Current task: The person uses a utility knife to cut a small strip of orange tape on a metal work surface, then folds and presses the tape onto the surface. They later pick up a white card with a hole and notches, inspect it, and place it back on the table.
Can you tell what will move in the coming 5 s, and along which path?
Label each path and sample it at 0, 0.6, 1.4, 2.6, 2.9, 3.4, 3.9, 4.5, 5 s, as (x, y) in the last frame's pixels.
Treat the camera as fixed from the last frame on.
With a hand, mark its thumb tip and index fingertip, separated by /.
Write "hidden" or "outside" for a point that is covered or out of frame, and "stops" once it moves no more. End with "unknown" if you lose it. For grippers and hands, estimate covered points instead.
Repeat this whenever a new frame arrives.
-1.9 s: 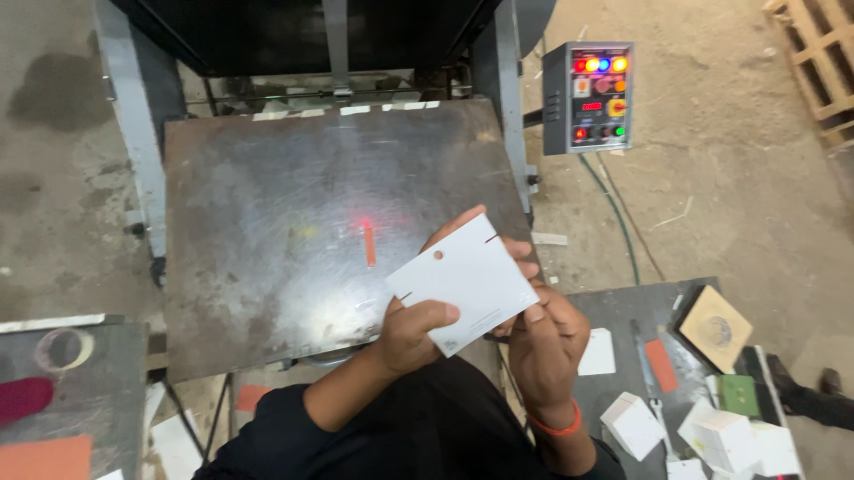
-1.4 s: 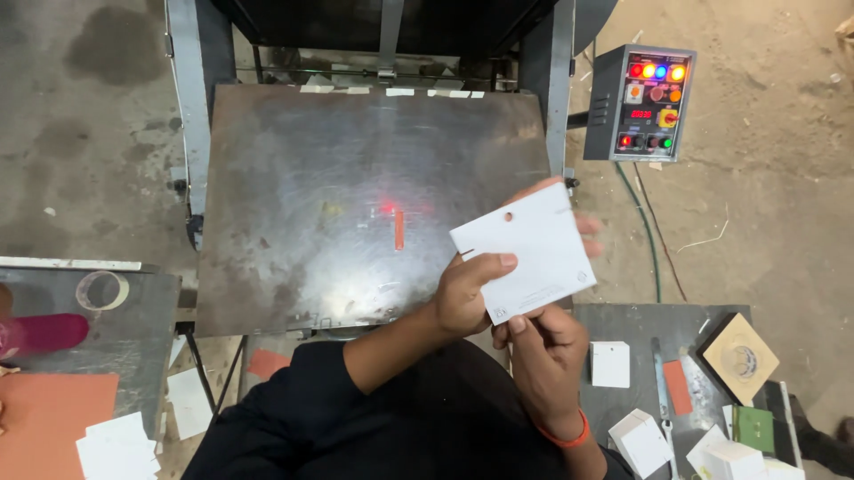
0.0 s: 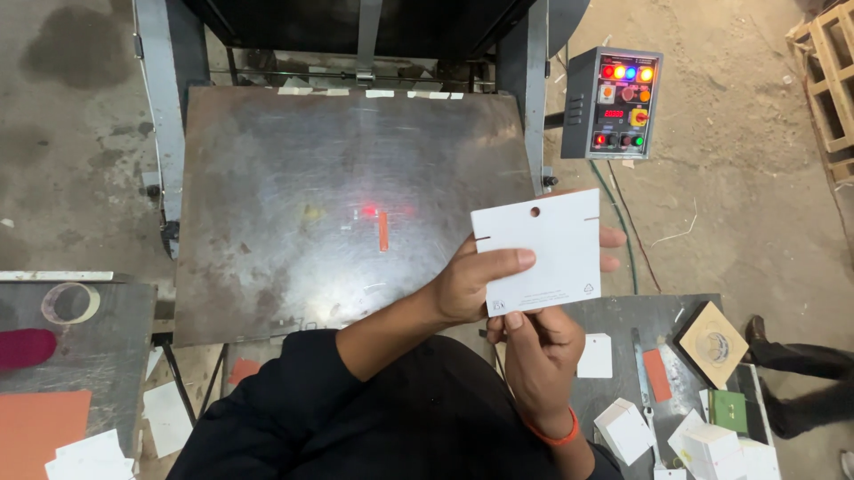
white card with hole and notches: (538, 252) (484, 282) (573, 306) (622, 297) (593, 267) (580, 248) (568, 243) (561, 250) (564, 250)
left hand: (530, 251)/(586, 197) (470, 301)/(473, 296) (554, 311)/(556, 316) (610, 297)/(615, 303) (583, 278)/(587, 276) (575, 260)/(577, 256) (558, 258)/(562, 247) (551, 270)/(559, 273) (562, 267)/(574, 283)
right hand: (512, 310)/(498, 311) (533, 313)/(517, 306) (602, 359)/(592, 353) (641, 342)/(624, 337) (626, 316)/(620, 307) (571, 309)/(628, 275) (561, 301)/(610, 271) (570, 307)/(597, 291) (589, 307)/(606, 298)

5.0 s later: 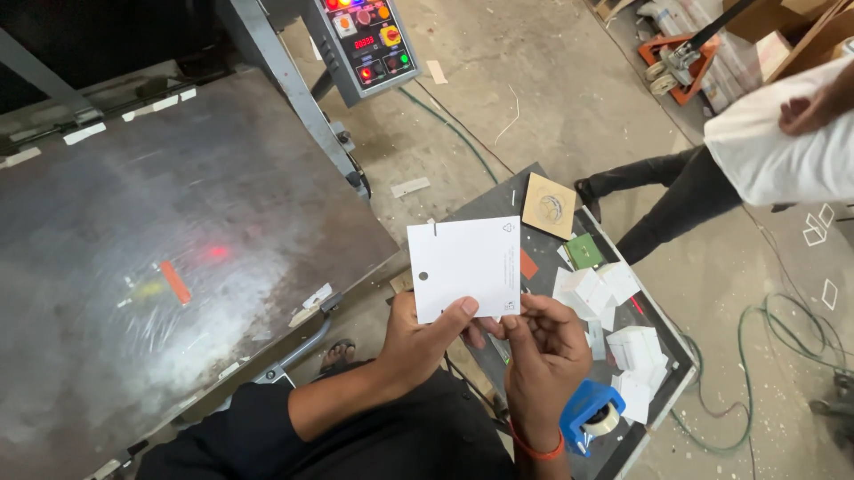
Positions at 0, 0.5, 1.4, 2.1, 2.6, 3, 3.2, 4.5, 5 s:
white card with hole and notches: (466, 269) (476, 282) (495, 278) (534, 270) (549, 265) (564, 271) (563, 270) (534, 226) (534, 221)
left hand: (470, 300)/(489, 307) (475, 312)/(493, 317) (480, 302)/(491, 311) (499, 254)/(488, 276) (523, 242)/(495, 259) (533, 247)/(504, 267) (537, 248)/(501, 271) (483, 261)/(493, 274) (482, 260)/(493, 269)
right hand: (513, 315)/(526, 299) (515, 328)/(528, 312) (540, 328)/(534, 312) (554, 324)/(565, 316) (556, 323)/(572, 309) (564, 326)/(597, 297) (563, 328)/(597, 302) (573, 305)/(565, 298) (490, 329)/(480, 326)

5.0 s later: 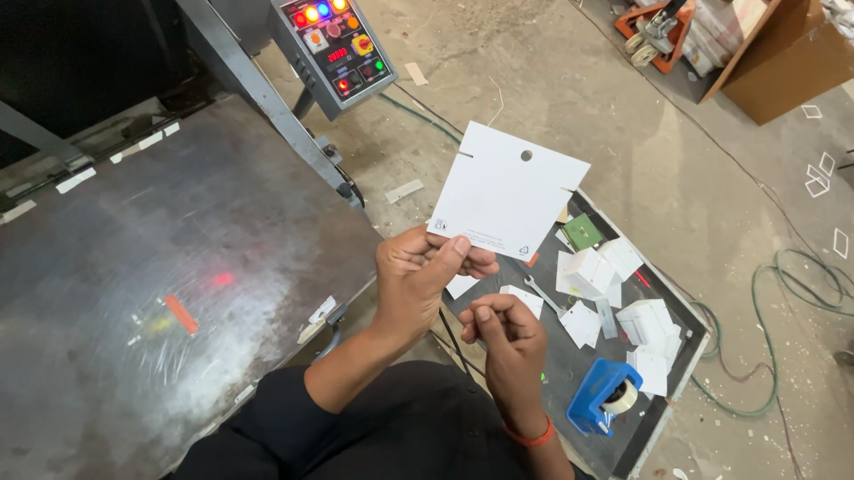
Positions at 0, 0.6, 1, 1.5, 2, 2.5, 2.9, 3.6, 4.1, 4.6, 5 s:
white card with hole and notches: (507, 191) (560, 237) (555, 234) (557, 236) (555, 230) (532, 260) (506, 248) (502, 258) (510, 253) (526, 252) (532, 264)
left hand: (459, 238)/(473, 246) (509, 274)/(514, 287) (504, 276)/(514, 286) (502, 276)/(514, 284) (505, 276)/(518, 283) (498, 286)/(516, 287) (498, 282)/(519, 292) (493, 293)/(515, 296) (494, 277)/(507, 299) (505, 279)/(516, 288) (510, 289)/(521, 304)
right hand: (484, 307)/(474, 306) (593, 269)/(607, 262) (591, 265)/(604, 259) (594, 267)/(608, 260) (597, 264)/(607, 254) (593, 268)/(600, 255) (550, 277)/(558, 268) (573, 277)/(563, 262) (580, 268)/(562, 259) (563, 286)/(569, 268) (577, 300)/(568, 290)

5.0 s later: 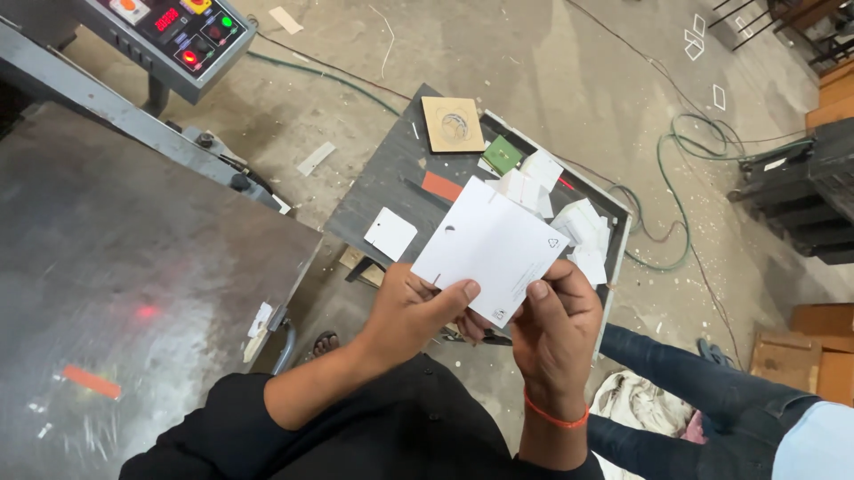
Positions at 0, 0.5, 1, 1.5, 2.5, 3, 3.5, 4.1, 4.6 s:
white card with hole and notches: (490, 252) (567, 244) (564, 234) (556, 227) (554, 227) (504, 283) (353, 446) outside outside
left hand: (470, 284)/(483, 298) (520, 237)/(524, 243) (518, 220)/(497, 262) (514, 216)/(488, 257) (492, 232)/(498, 259) (449, 323)/(462, 325) outside outside outside
right hand: (541, 284)/(530, 274) (530, 298)/(520, 285) (539, 295)/(527, 284) (539, 291)/(527, 283) (532, 290)/(519, 279) (508, 335)/(495, 324) (396, 470)/(380, 467) outside outside

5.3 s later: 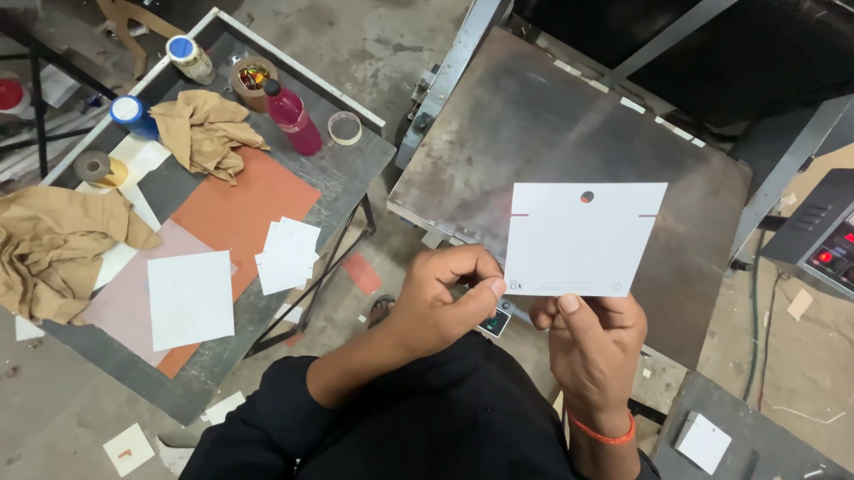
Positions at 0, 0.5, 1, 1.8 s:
white card with hole and notches: (582, 239) (587, 225) (587, 219) (554, 208)
left hand: (498, 287)/(492, 298) (514, 282)/(510, 291) (520, 281)/(518, 291) (512, 272)/(511, 283)
right hand: (571, 297)/(565, 285) (586, 282)/(579, 272) (589, 275)/(581, 263) (574, 263)/(563, 252)

